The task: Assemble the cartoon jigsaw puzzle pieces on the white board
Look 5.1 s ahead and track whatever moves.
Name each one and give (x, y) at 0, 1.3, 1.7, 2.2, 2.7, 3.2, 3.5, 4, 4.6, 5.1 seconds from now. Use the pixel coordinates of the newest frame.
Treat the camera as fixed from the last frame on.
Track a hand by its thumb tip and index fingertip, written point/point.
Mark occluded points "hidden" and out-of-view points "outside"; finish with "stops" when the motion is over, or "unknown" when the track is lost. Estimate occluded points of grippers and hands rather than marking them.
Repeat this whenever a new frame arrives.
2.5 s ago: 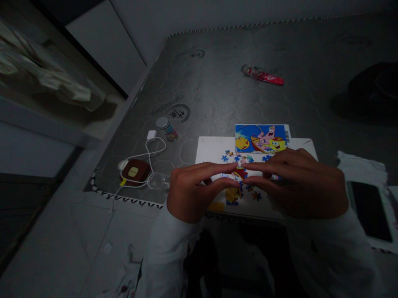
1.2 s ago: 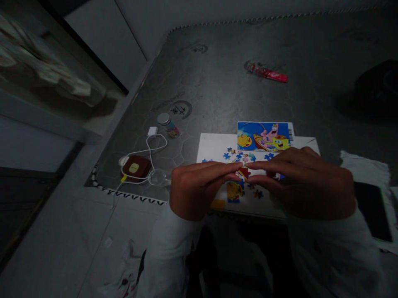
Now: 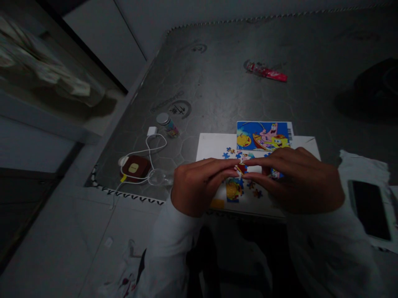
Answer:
dark red puzzle piece: (241, 169) (216, 192) (216, 192) (216, 192) (216, 192) hidden hidden hidden hidden hidden
blue, orange and red puzzle piece: (257, 194) (257, 194) (255, 194) (252, 192) (247, 188) (239, 182) (244, 180) stops
left hand: (237, 172)/(241, 164) (214, 191)/(210, 186) (213, 189)/(209, 184) (209, 185)/(206, 180) (210, 184)/(206, 179) (236, 191)/(237, 178) (244, 187)/(242, 174) (240, 189)/(244, 174) (240, 184)/(240, 174) (244, 186)/(239, 172)
right hand: (249, 171)/(247, 163) (259, 193)/(260, 191) (258, 194)/(261, 193) (255, 193)/(262, 194) (255, 192)/(261, 192) (244, 181)/(249, 183) (249, 175)/(250, 183) (250, 177)/(254, 186) (247, 178)/(244, 179) (249, 175)/(249, 182)

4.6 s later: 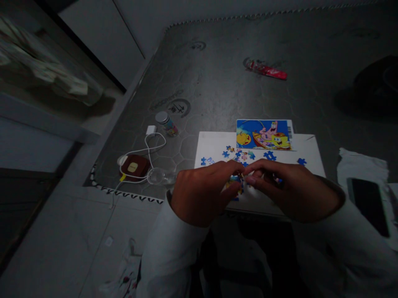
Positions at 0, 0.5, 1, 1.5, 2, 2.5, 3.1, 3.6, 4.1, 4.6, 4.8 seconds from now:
blue, orange and red puzzle piece: (241, 176) (242, 177) (245, 173) (243, 174) (241, 173) (244, 172) (242, 174) (243, 174) (243, 175) (256, 202) (254, 200)
left hand: (240, 183)/(240, 172) (244, 184)/(239, 170) (238, 180)/(239, 174) (238, 178)/(241, 174) (240, 180)/(240, 169) (233, 178)/(241, 169) (236, 180)/(238, 169) (234, 179)/(239, 170) (236, 181)/(241, 172) (224, 177)/(223, 174) (219, 175)/(219, 173)
right hand: (247, 177)/(244, 178) (249, 173)/(249, 181) (248, 175)/(240, 172) (245, 176)/(241, 179) (245, 176)/(241, 177) (244, 177)/(240, 172) (243, 177)/(241, 175) (242, 178)/(243, 175) (245, 176)/(244, 178) (258, 199)/(266, 206) (257, 195)/(264, 199)

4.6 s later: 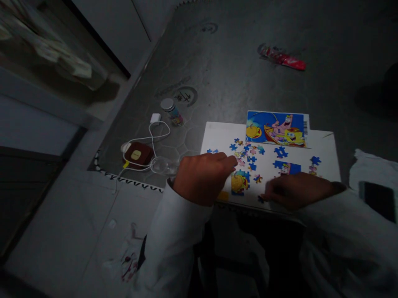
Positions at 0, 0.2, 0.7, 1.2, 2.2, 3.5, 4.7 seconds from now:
yellow, red and blue puzzle piece: (258, 179) (258, 179) (258, 179) (258, 179) (258, 180) (247, 183) (248, 184)
left hand: (231, 170)/(229, 167) (226, 168)/(226, 166) (209, 173)/(208, 166) (209, 181)/(210, 170) (225, 184)/(224, 176) (240, 189)/(235, 183) (238, 186)/(230, 186)
right hand: (264, 196)/(271, 203) (263, 192)/(270, 196) (261, 174)/(265, 170) (259, 175)/(262, 171) (262, 180)/(259, 177) (259, 186)/(253, 188) (256, 188)/(256, 189)

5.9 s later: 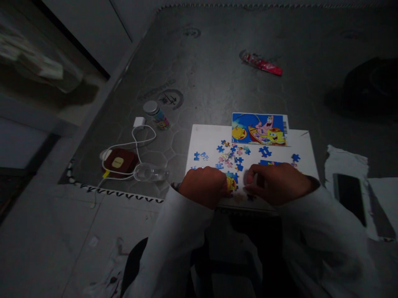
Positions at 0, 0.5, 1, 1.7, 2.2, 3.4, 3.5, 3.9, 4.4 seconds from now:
blue puzzle piece: (240, 168) (240, 168) (240, 168) (240, 170) (239, 179) (236, 192) stops
right hand: (250, 187)/(249, 185) (242, 196)/(241, 192) (256, 173)/(259, 175) (243, 173)/(242, 168) (246, 177)/(243, 182) (240, 190)/(242, 193) (239, 190)/(241, 193) (238, 190)/(245, 193) (245, 181)/(256, 190)

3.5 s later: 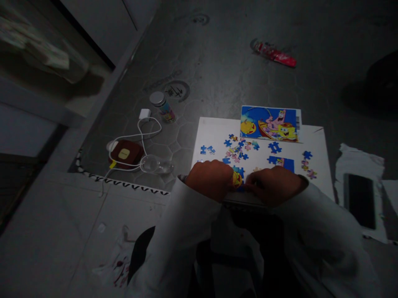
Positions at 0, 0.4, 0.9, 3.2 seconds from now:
left hand: (232, 184)/(223, 181) (231, 183)/(223, 181) (229, 183)/(221, 181) (233, 196)/(238, 172)
right hand: (245, 185)/(246, 189) (244, 186)/(250, 189) (252, 177)/(263, 186) (259, 177)/(268, 185)

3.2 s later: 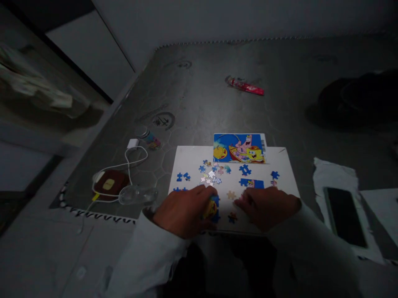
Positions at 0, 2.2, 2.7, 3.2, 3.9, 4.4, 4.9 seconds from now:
turquoise puzzle piece: (227, 169) (227, 169) (227, 169) (227, 169) (231, 173) (231, 177) (216, 181)

